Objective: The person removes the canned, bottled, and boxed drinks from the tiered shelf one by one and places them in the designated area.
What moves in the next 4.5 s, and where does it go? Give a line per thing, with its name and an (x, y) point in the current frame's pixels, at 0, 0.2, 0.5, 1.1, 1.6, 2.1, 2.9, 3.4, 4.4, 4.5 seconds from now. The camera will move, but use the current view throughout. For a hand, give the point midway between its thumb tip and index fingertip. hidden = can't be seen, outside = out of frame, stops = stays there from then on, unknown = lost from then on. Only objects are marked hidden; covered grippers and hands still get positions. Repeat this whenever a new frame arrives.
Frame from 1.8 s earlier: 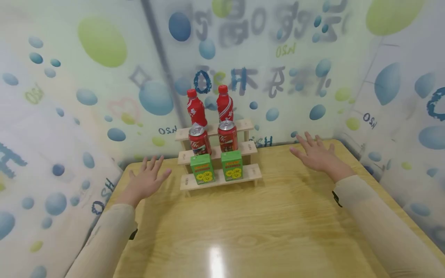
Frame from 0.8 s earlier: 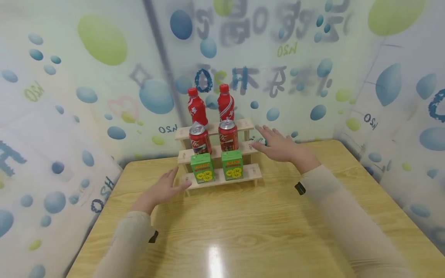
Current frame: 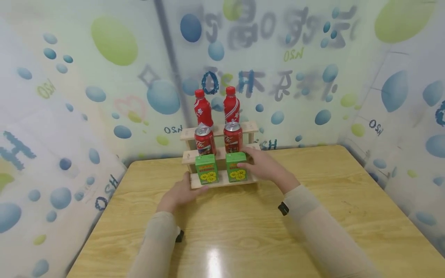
green drink carton: (236, 168) (237, 167) (238, 167) (259, 164) (281, 154) (275, 149) stops
right hand: (234, 158) (234, 160) (236, 159) (258, 157) (281, 147) (275, 143) (278, 142) (277, 142) (241, 118) (234, 119)

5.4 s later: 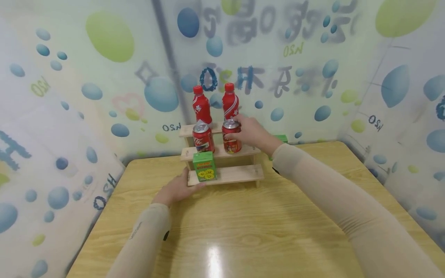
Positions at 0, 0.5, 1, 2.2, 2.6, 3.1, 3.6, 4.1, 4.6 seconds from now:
red drink can: (232, 137) (232, 136) (246, 131) (287, 118) (299, 120) (305, 128) (310, 140) (309, 144) (309, 145)
right hand: (225, 129) (226, 129) (240, 121) (282, 109) (294, 110) (301, 119) (307, 130) (308, 135) (308, 135)

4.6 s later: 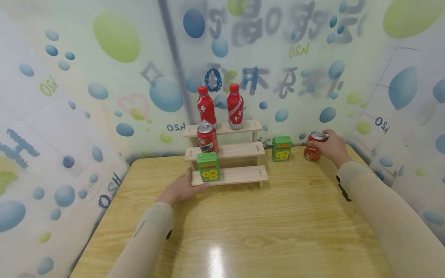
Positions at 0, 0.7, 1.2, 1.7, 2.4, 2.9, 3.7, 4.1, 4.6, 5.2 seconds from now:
red plastic drink bottle: (235, 107) (235, 107) (235, 107) (235, 107) (235, 107) (235, 107) (245, 105) (275, 94) (300, 99) (322, 105)
right hand: (312, 136) (314, 132) (282, 94) (240, 92) (230, 98) (231, 98) (242, 93) (271, 84) (299, 86) (320, 93)

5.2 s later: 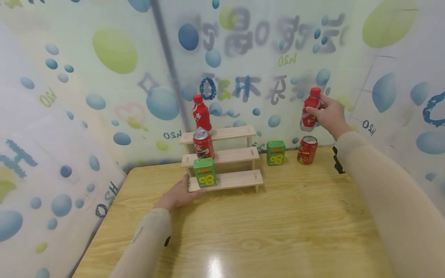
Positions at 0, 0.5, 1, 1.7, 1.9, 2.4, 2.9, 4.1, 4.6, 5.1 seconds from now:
red plastic drink bottle: (311, 110) (320, 115) (328, 119) (331, 136) (332, 139) (332, 143) (329, 143) stops
right hand: (309, 99) (318, 104) (324, 110) (327, 128) (329, 132) (331, 133) (329, 134) (299, 104) (231, 131) (206, 160)

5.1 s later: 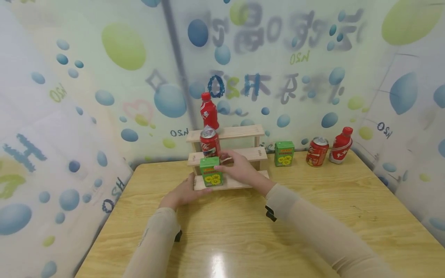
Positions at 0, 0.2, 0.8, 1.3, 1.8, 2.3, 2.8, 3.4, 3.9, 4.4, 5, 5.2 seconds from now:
green drink carton: (211, 171) (211, 172) (211, 172) (212, 172) (216, 172) (228, 168) (263, 156) (293, 157) (295, 164) (292, 169) stops
right hand: (212, 160) (211, 162) (211, 164) (211, 164) (216, 165) (229, 160) (267, 148) (297, 149) (298, 157) (295, 162) (295, 158) (294, 158)

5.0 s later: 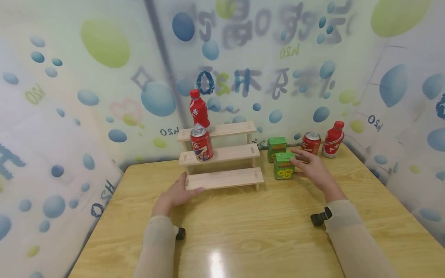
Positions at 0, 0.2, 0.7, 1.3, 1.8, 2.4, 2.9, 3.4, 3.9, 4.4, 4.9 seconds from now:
red drink can: (202, 144) (202, 144) (202, 144) (202, 144) (202, 144) (202, 144) (201, 144) (201, 144) (202, 144) (205, 145) (228, 139)
right hand: (288, 154) (286, 155) (287, 155) (286, 155) (286, 147) (229, 126) (196, 129) (192, 133) (193, 136) (196, 137) (219, 131)

